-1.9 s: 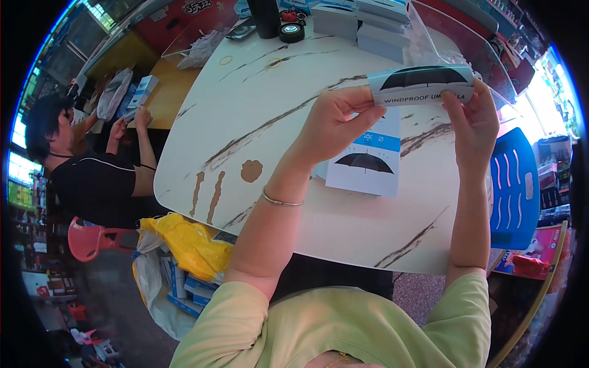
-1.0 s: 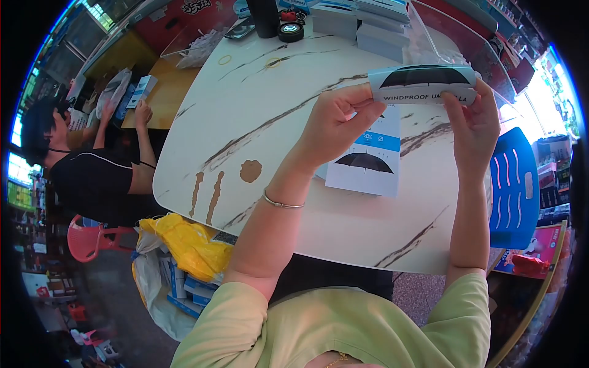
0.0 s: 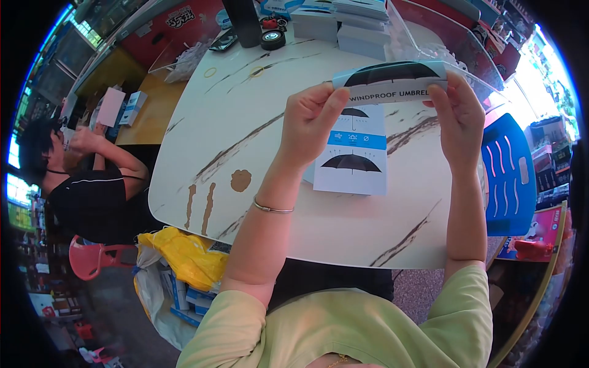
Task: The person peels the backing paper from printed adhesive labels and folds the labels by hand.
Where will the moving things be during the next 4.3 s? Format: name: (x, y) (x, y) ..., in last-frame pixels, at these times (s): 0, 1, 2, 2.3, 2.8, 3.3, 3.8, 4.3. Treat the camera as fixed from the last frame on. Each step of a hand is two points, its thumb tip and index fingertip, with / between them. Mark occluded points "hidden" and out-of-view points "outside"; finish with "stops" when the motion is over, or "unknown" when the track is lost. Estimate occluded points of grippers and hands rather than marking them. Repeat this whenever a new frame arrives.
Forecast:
printed umbrella label: (390, 84) (388, 89) (395, 98) (388, 94) (154, 235) (176, 302) hidden hidden
printed umbrella label: (353, 143) (353, 143) (353, 143) (353, 143) (353, 143) (353, 143) (348, 145) (364, 50)
left hand: (344, 91)/(355, 100) (344, 94)/(352, 103) (371, 102)/(372, 106) (344, 81)/(359, 90) (94, 150)/(114, 159) (161, 288)/(151, 271) (322, 45)/(332, 50) (327, 102)/(347, 83)
right hand: (429, 89)/(428, 73) (430, 87)/(427, 84) (405, 93)/(421, 86) (438, 81)/(423, 98) (384, 151)/(375, 131) (365, 194)/(345, 163) (371, 178)/(372, 174) (427, 82)/(431, 61)

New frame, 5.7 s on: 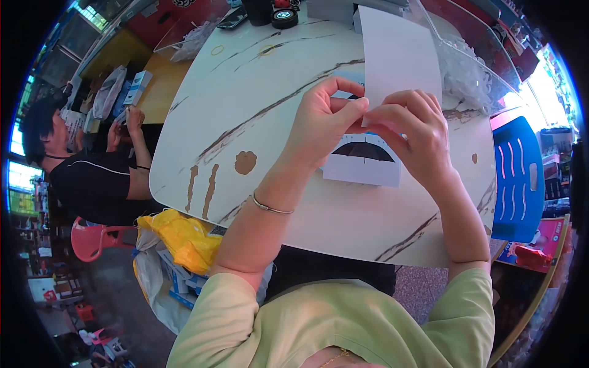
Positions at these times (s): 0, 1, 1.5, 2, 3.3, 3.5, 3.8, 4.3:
printed umbrella label: (400, 63) (397, 63) (394, 62) (392, 62) (383, 65) (380, 67) (370, 51) (393, 105)
right hand: (379, 125)/(381, 119) (378, 124)/(378, 120) (379, 128)/(376, 121) (378, 128)/(376, 120) (398, 112)/(407, 109) (422, 89)/(424, 92) (482, 18)/(478, 10) (420, 119)/(408, 103)

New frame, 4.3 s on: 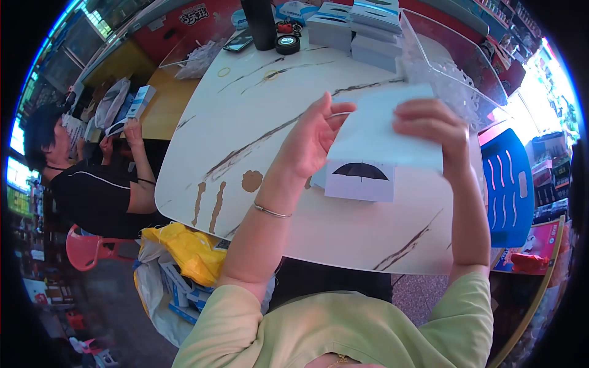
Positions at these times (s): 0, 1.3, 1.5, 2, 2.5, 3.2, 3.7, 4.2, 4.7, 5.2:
printed umbrella label: (387, 129) (365, 134) (369, 128) (364, 126) (363, 128) (377, 114) (369, 112) (380, 110) stops
left hand: (330, 100)/(354, 108) (360, 147)/(364, 112) (358, 142)/(362, 105) (349, 137)/(359, 111) (349, 141)/(362, 116) (351, 122)/(349, 113) (344, 112)/(347, 103) (339, 121)/(348, 126) (336, 126)/(334, 136) (337, 117)/(350, 129)
right hand: (410, 141)/(399, 128) (401, 143)/(402, 123) (398, 126)/(403, 106) (391, 134)/(407, 105) (391, 129)/(396, 116) (408, 117)/(410, 108) (402, 122)/(408, 106) (409, 118)/(412, 106) stops

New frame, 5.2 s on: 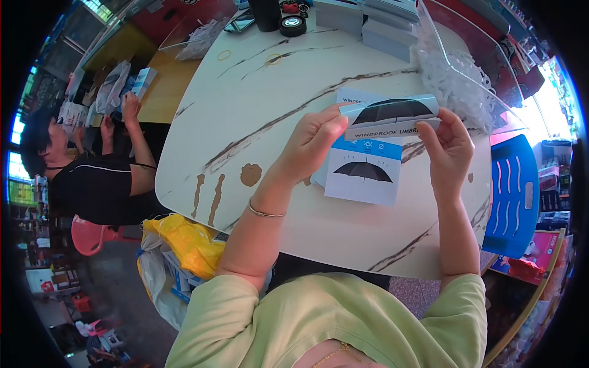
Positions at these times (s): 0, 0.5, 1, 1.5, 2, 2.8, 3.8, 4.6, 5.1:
left hand: (341, 119)/(354, 131) (342, 120)/(337, 141) (341, 119)/(328, 141) (339, 121)/(325, 141) (341, 122)/(330, 144) (341, 122)/(333, 144) (342, 122)/(336, 145) (343, 122)/(332, 145) (344, 123)/(330, 145)

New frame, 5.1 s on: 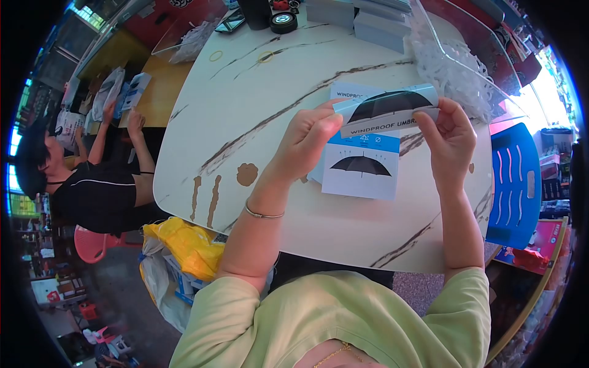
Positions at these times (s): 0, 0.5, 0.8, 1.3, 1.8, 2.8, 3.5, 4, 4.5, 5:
printed umbrella label: (386, 109) (387, 108) (386, 108) (386, 107) (378, 108) (364, 139) hidden hidden hidden hidden
printed umbrella label: (362, 147) (362, 147) (362, 147) (362, 147) (362, 147) (362, 147) (362, 141) (423, 36) (416, 129) (393, 73)
left hand: (336, 117)/(323, 141) (362, 135)/(368, 129) (360, 132)/(366, 122) (358, 130)/(365, 122) (349, 122)/(356, 112) (277, 127)/(284, 128) (181, 281)/(183, 262) (451, 130)/(429, 97) (373, 126)/(376, 128) (373, 115)/(366, 114)
right hand: (418, 115)/(426, 101) (418, 115)/(426, 100) (418, 115)/(425, 101) (418, 115)/(425, 109) (414, 118)/(425, 122) (454, 132)/(423, 126) (392, 157)/(394, 143) (476, 106)/(473, 87) (469, 105)/(473, 79) (380, 159)/(383, 150)

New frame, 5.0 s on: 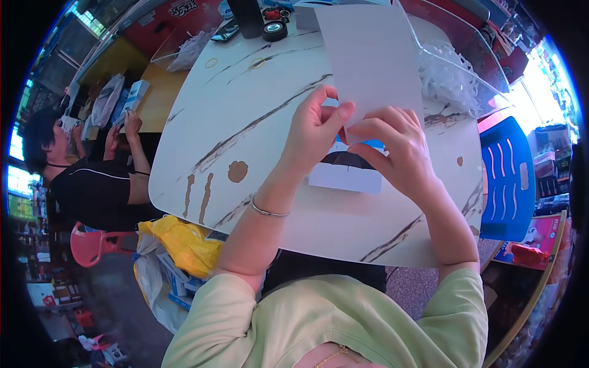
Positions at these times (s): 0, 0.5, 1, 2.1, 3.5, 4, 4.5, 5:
printed umbrella label: (373, 69) (358, 89) (356, 92) (361, 94) (346, 118) (356, 126) (358, 121) (359, 111)
left hand: (352, 104)/(346, 106) (353, 118)/(338, 95) (352, 123)/(339, 98) (350, 126)/(348, 104) (310, 93)/(325, 83) (310, 99)/(330, 83) (343, 132)/(349, 89) (347, 130)/(356, 92)
right hand: (360, 146)/(362, 136) (359, 152)/(359, 145) (357, 156)/(360, 150) (369, 150)/(373, 143) (376, 158)/(374, 144) (387, 133)/(398, 121) (385, 131)/(390, 110) (386, 105)/(393, 86)

